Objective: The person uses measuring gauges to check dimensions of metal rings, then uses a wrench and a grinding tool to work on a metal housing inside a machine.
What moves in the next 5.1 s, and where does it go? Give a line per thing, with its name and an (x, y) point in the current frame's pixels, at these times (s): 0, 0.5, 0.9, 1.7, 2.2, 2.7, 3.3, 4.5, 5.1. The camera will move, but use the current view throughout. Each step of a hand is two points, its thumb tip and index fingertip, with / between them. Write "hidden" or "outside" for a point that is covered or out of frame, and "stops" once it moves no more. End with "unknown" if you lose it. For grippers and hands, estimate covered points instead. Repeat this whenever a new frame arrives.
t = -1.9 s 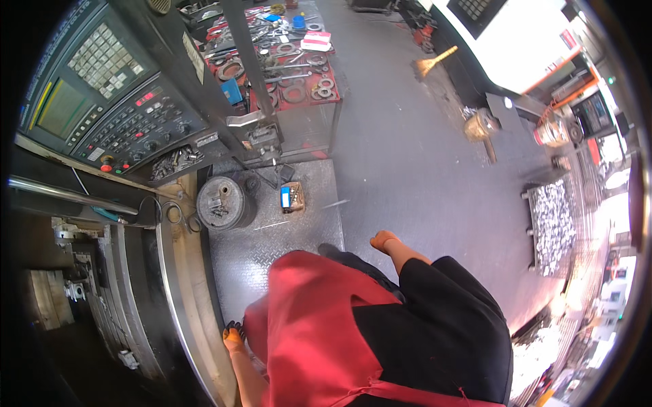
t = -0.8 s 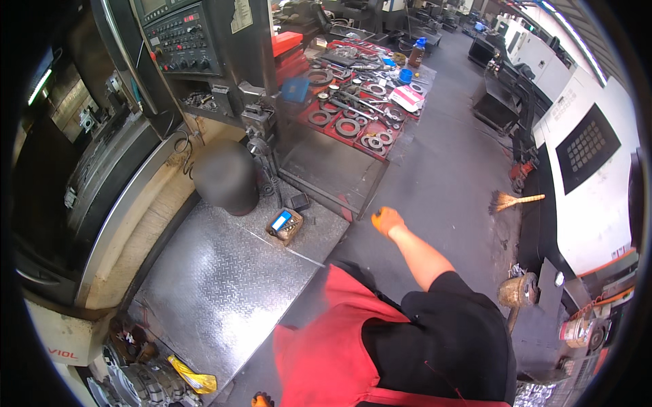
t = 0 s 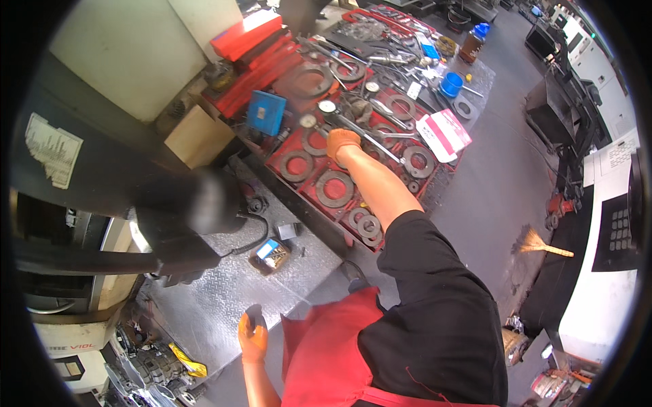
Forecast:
dial bore gauge with yellowed face: (336, 139) (457, 196) (424, 232) (401, 222) (362, 264) (338, 241) (342, 230) (362, 260) (386, 278)
dial bore gauge with white face: (354, 128) (354, 128) (354, 128) (354, 128) (354, 128) (355, 123) (423, 201) (367, 283) (372, 299)
left hand: (259, 321)/(257, 311) (316, 298)/(311, 280) (372, 242)/(356, 219) (369, 238)/(356, 221) (367, 264)/(369, 251) (352, 239)/(345, 234) (355, 230)/(347, 224) (369, 268)/(371, 258) (371, 287)/(383, 273)
right hand: (334, 145)/(335, 144) (444, 201)/(444, 184) (410, 238)/(412, 218) (390, 230)/(388, 212) (369, 285)/(367, 272) (353, 133)/(359, 121) (411, 207)/(412, 191) (371, 297)/(379, 287) (384, 285)/(382, 279)

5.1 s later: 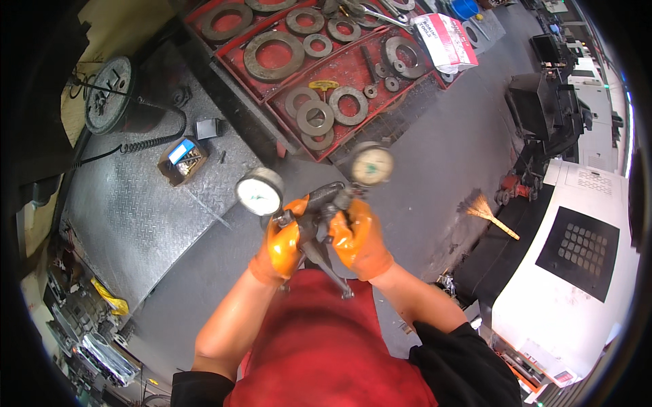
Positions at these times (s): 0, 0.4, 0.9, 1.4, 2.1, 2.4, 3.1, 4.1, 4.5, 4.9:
dial bore gauge with yellowed face: (334, 208) (478, 158) (437, 112) (424, 126) (428, 112) (462, 138) (468, 54) outside stops
dial bore gauge with white face: (308, 242) (290, 204) (307, 167) (308, 181) (310, 169) (295, 171) (309, 198) (375, 49) (392, 44) (395, 45)
small steel ring gauge: (315, 117) (315, 117) (315, 117) (315, 117) (314, 104) (311, 91) stops
left hand: (310, 221)/(331, 199) (271, 166)/(304, 145) (294, 136)/(316, 122) (304, 151)/(313, 137) (314, 134)/(315, 120) (293, 141)/(310, 121) (300, 170)/(318, 143) (340, 56)/(343, 47) (360, 60)/(356, 45) (353, 58)/(353, 44)
right hand: (328, 220)/(325, 209) (482, 158)/(478, 132) (416, 122)/(430, 95) (397, 139)/(415, 99) (426, 122)/(432, 84) (461, 137)/(464, 112) (459, 61)/(458, 40) outside outside outside

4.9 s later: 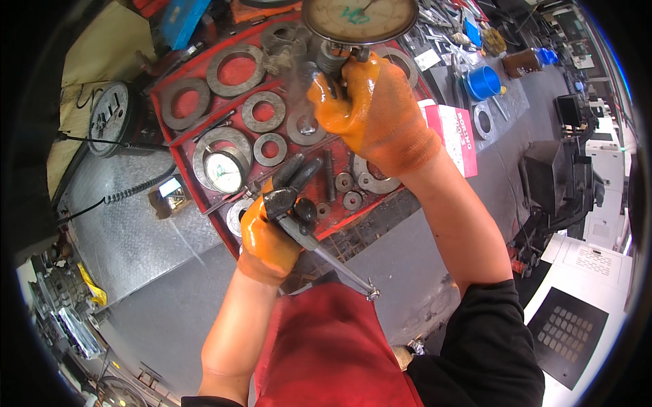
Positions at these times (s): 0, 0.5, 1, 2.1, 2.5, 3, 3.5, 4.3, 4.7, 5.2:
dial bore gauge with yellowed face: (332, 61) (323, 64) (325, 57) (260, 237) (239, 233) (242, 180) (280, 154) (254, 156) (255, 159) (240, 162)
dial bore gauge with white face: (293, 230) (286, 220) (286, 231) (246, 294) (231, 276) (259, 235) (292, 187) outside outside outside
dirty brown rag: (285, 55) (285, 55) (285, 55) (285, 55) (305, 47) (303, 59) stops
left hand: (287, 190)/(300, 160) (276, 178)/(294, 138) (273, 194)/(294, 152) (238, 284)/(254, 222) (204, 245)/(218, 211) (230, 209)/(237, 164) (276, 178)/(272, 130) (248, 154)/(252, 135) (242, 153)/(247, 136) (231, 149)/(236, 137)
right hand: (317, 96)/(326, 90) (311, 104)/(320, 92) (306, 93)/(325, 80) (276, 254)/(285, 232) (300, 65)/(312, 41) (310, 215)/(314, 176) (317, 227)/(324, 211) (314, 6)/outside outside outside

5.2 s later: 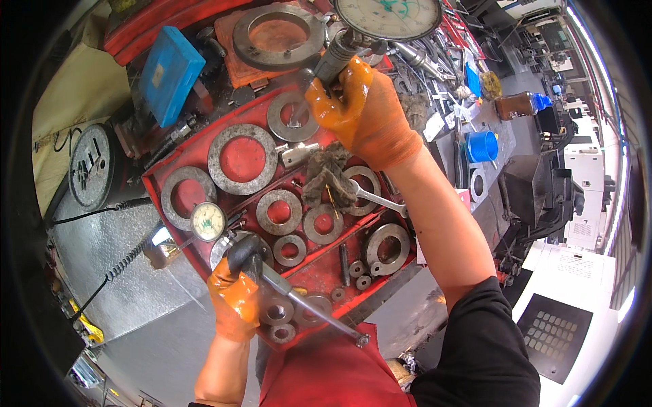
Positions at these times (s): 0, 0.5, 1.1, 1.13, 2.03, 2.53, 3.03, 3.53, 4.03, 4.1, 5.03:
dial bore gauge with yellowed face: (267, 275) (265, 281) outside outside (191, 395) (113, 385) hidden hidden hidden hidden hidden
dial bore gauge with white face: (331, 63) (406, 57) (290, 383) (278, 393) (76, 358) hidden hidden hidden hidden hidden hidden
left hand: (255, 263)/(255, 244) (254, 277)/(256, 249) outside/(164, 405) outside/(170, 406) (192, 396)/(192, 392) (115, 387)/(116, 386) unknown
right hand: (306, 91)/(318, 82) (373, 74)/(378, 45) (293, 390)/(275, 377) (279, 399)/(262, 388) (78, 360)/(72, 354) unknown

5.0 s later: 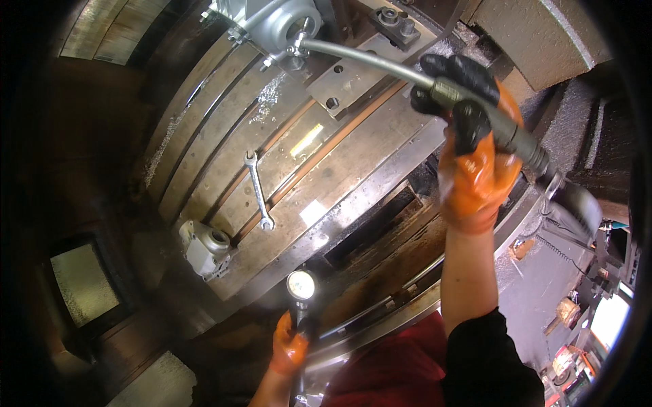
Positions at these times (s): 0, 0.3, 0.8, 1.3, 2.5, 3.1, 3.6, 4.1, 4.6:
dial bore gauge with yellowed face: (301, 326) (305, 323) (309, 315) (303, 312) (290, 322) (304, 314) (301, 318) (295, 320) (308, 318)
dial bore gauge with white face: (474, 110) (485, 42) (431, 88) (403, 140) (423, 137) (384, 147) (392, 145) (401, 136) (431, 106)
left hand: (310, 327)/(310, 318) (314, 328)/(314, 317) (318, 324)/(318, 310) (312, 316)/(312, 310) (290, 323)/(295, 312) (310, 321)/(311, 305) (299, 320)/(302, 304) (285, 321)/(295, 306) (313, 324)/(314, 312)
right hand: (477, 116)/(471, 71) (485, 50)/(471, 15) (442, 98)/(435, 57) (426, 142)/(404, 105) (400, 157)/(393, 121) (395, 161)/(398, 118) (382, 158)/(390, 124) (391, 147)/(399, 111) (442, 110)/(434, 69)

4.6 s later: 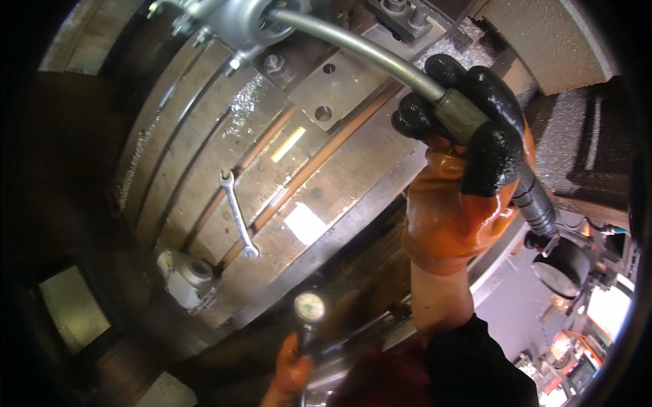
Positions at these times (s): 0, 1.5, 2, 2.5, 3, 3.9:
dial bore gauge with yellowed face: (306, 346) (312, 347) (309, 348) (305, 349) (309, 347) (351, 329)
dial bore gauge with white face: (479, 132) (449, 174) (445, 186) (463, 170) (498, 104) (366, 351)
left hand: (312, 353)/(311, 339) (311, 349)/(314, 337) (312, 357)/(310, 331) (312, 357)/(308, 333) (313, 354)/(310, 336) (353, 357)/(362, 309)
right hand: (501, 144)/(479, 77) (408, 204)/(417, 155) (400, 202)/(422, 161) (408, 192)/(444, 155) (498, 107)/(510, 68) (368, 370)/(370, 341)

